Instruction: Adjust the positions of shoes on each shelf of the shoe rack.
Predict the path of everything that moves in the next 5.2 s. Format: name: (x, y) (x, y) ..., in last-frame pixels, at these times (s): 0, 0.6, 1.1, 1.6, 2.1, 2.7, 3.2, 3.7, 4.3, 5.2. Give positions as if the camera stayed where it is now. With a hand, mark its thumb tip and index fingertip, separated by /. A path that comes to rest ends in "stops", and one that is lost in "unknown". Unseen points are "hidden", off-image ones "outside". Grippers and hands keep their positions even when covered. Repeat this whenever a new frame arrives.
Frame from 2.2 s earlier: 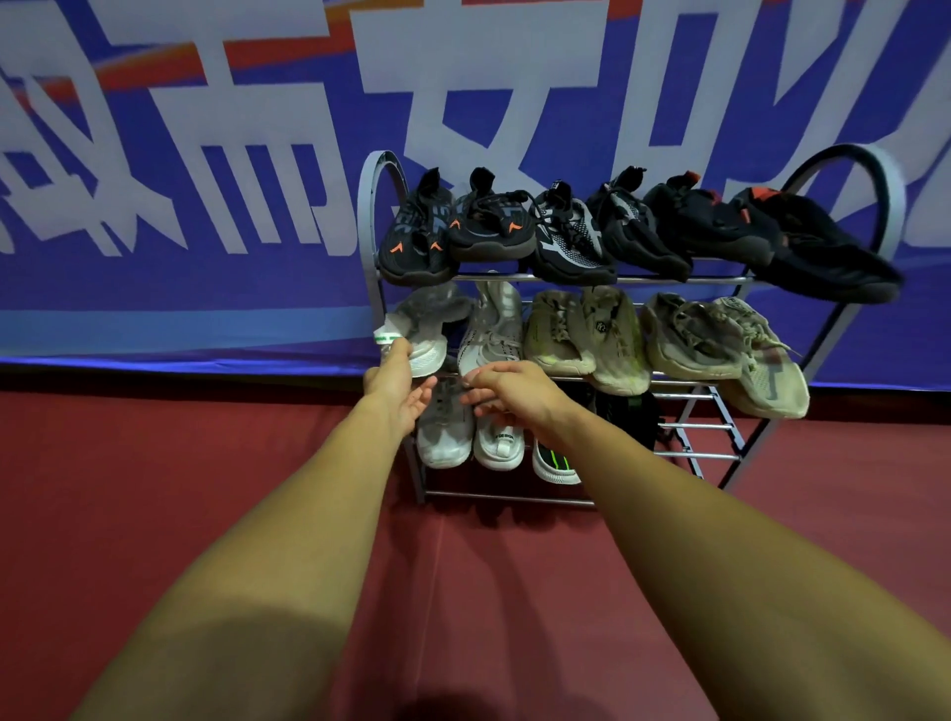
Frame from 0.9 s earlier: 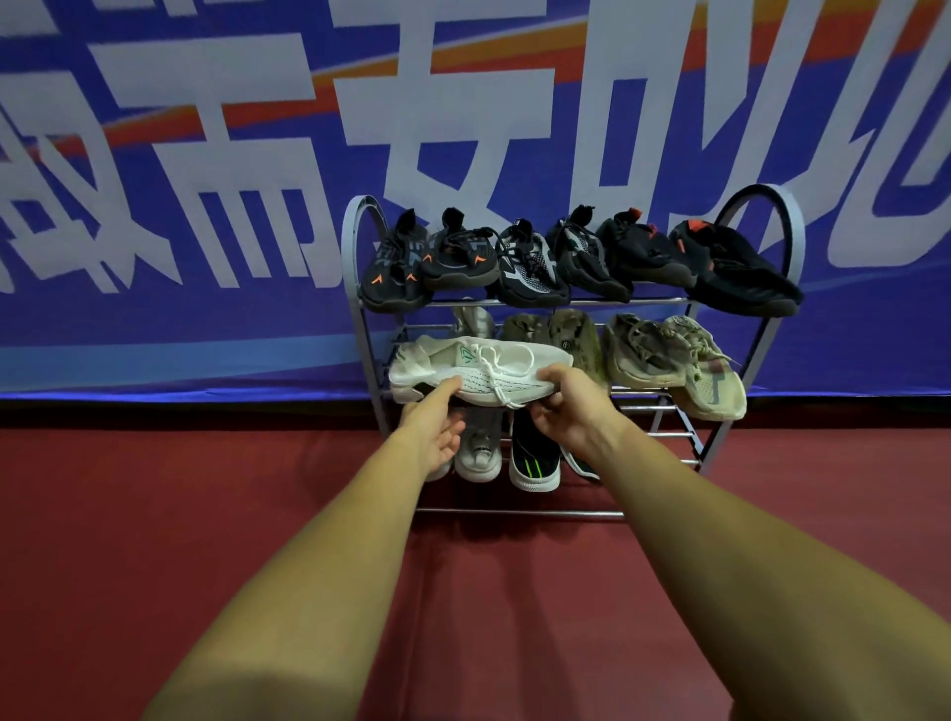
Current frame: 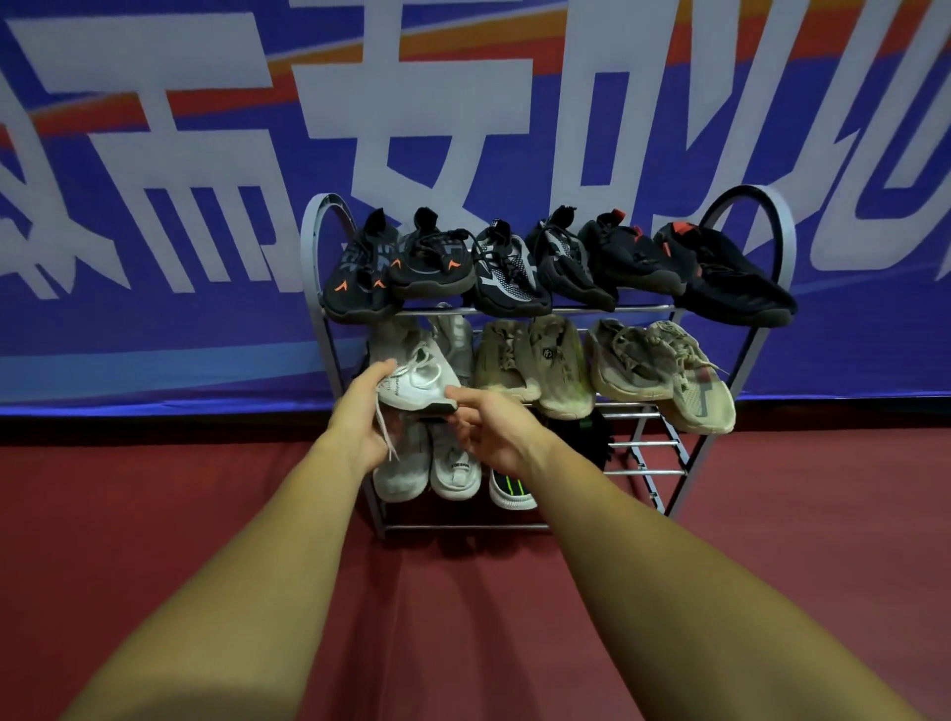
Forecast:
white lace-up sneaker with dark sole patches: (412, 366) (393, 365) (381, 367) (381, 363) stops
left hand: (405, 366)/(417, 378) (388, 378)/(381, 407) (377, 398)/(373, 398) (364, 390)/(357, 391) (362, 385)/(361, 386) (386, 375)/(383, 391) (427, 443)/(422, 458) (443, 469)/(442, 479) (436, 460)/(434, 472) (402, 436)/(379, 444)
right hand: (444, 397)/(444, 397) (415, 390)/(415, 399) (408, 398)/(409, 404) (445, 410)/(437, 408) (463, 419)/(459, 414) (480, 423)/(476, 426) (477, 458)/(475, 465) (455, 490)/(456, 498) (451, 475)/(446, 475) (516, 510)/(516, 509)

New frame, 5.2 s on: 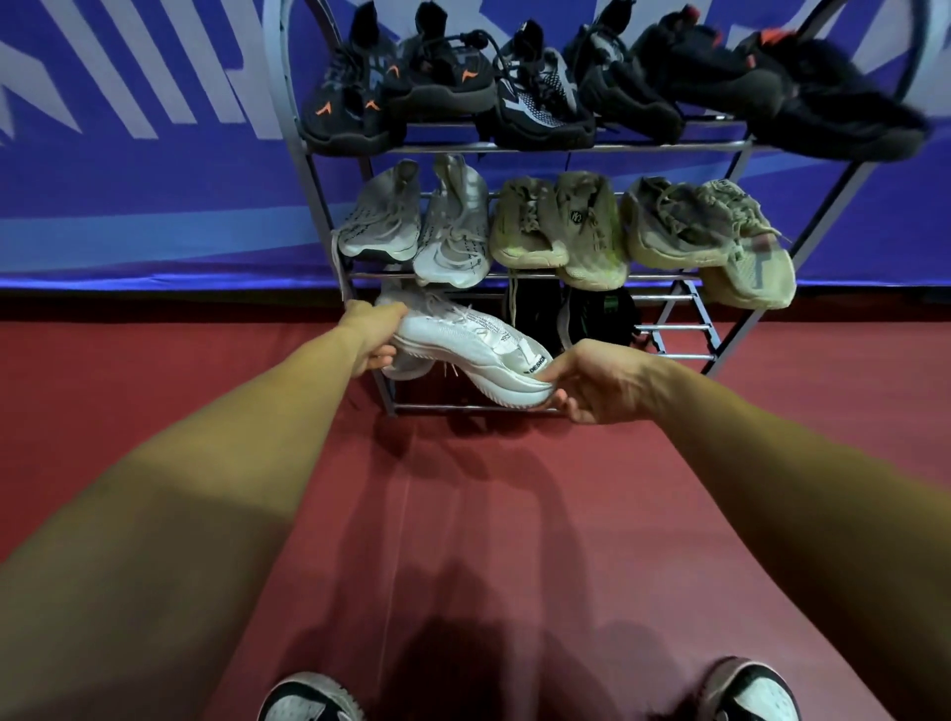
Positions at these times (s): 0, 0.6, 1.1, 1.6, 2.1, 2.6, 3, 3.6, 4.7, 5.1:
all-white sneaker with ridged sole: (468, 346) (467, 358) (475, 356) (468, 330) (465, 330) (462, 327) (468, 326) (481, 336) (485, 318) (485, 318)
black sneaker with green stripes and white sole: (533, 309) (533, 309) (533, 309) (533, 309) (533, 309) (533, 309) (533, 309) (533, 309) (544, 331) (552, 330)
left hand: (408, 307)/(384, 317) (385, 371)/(387, 365) (413, 393)/(427, 380) (449, 367)/(446, 350) (466, 372)/(451, 374) (470, 374)/(459, 366) (472, 377)/(466, 371) (471, 377)/(467, 384) (533, 371)/(532, 379) (539, 361)/(549, 375)
right hand: (534, 386)/(534, 386) (559, 356)/(561, 355) (555, 326)/(558, 323) (489, 365)/(490, 369) (483, 372)/(483, 359) (483, 367)/(487, 347) (489, 377)/(489, 365) (545, 374)/(541, 377) (606, 377)/(609, 372) (566, 371)/(559, 375)

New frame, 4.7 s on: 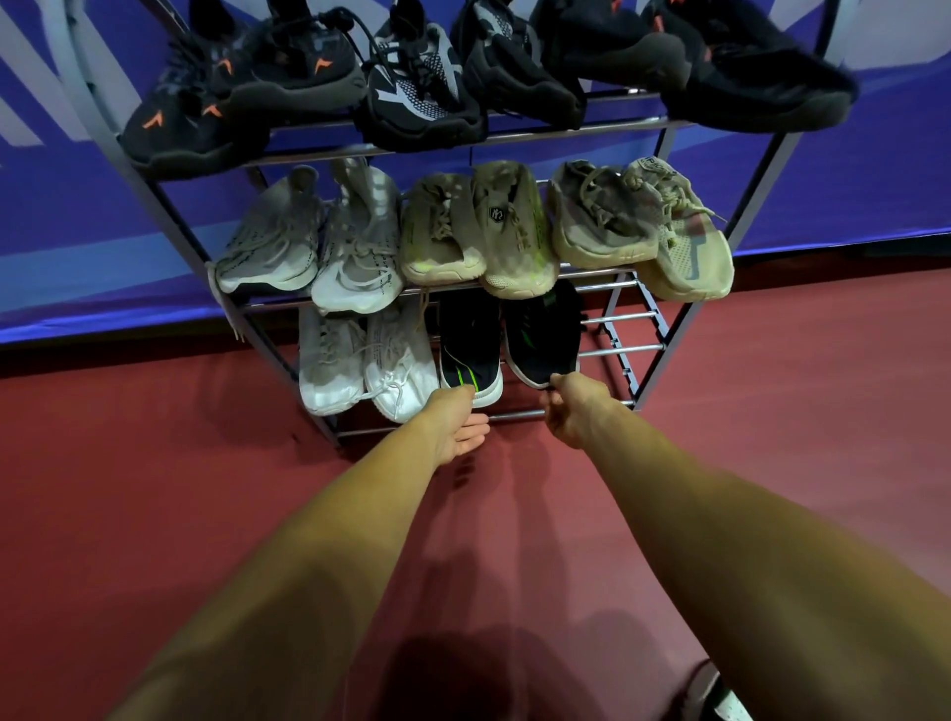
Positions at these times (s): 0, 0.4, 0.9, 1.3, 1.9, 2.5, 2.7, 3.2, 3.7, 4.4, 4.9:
black sneaker with green stripes and white sole: (471, 349) (476, 348) (449, 365) (461, 378) (517, 358) (469, 355) (463, 367) (473, 365) (472, 351) (473, 338) (471, 341)
left hand: (471, 389)/(474, 395) (475, 378)/(490, 390) (403, 411)/(425, 421) (359, 411)/(377, 432) (425, 365)/(405, 366) (446, 355)/(401, 349) (438, 361)/(418, 344) (474, 389)/(457, 364) (474, 388)/(463, 393) (474, 377)/(464, 375) (465, 380)/(444, 371)
right hand: (551, 385)/(552, 381) (505, 386)/(498, 392) (499, 359)/(493, 364) (528, 338)/(525, 348) (573, 378)/(573, 377) (511, 386)/(498, 389) (526, 383)/(518, 392) (509, 418)/(491, 386) (503, 398)/(502, 373) (507, 395)/(496, 369) (483, 387)/(484, 395)

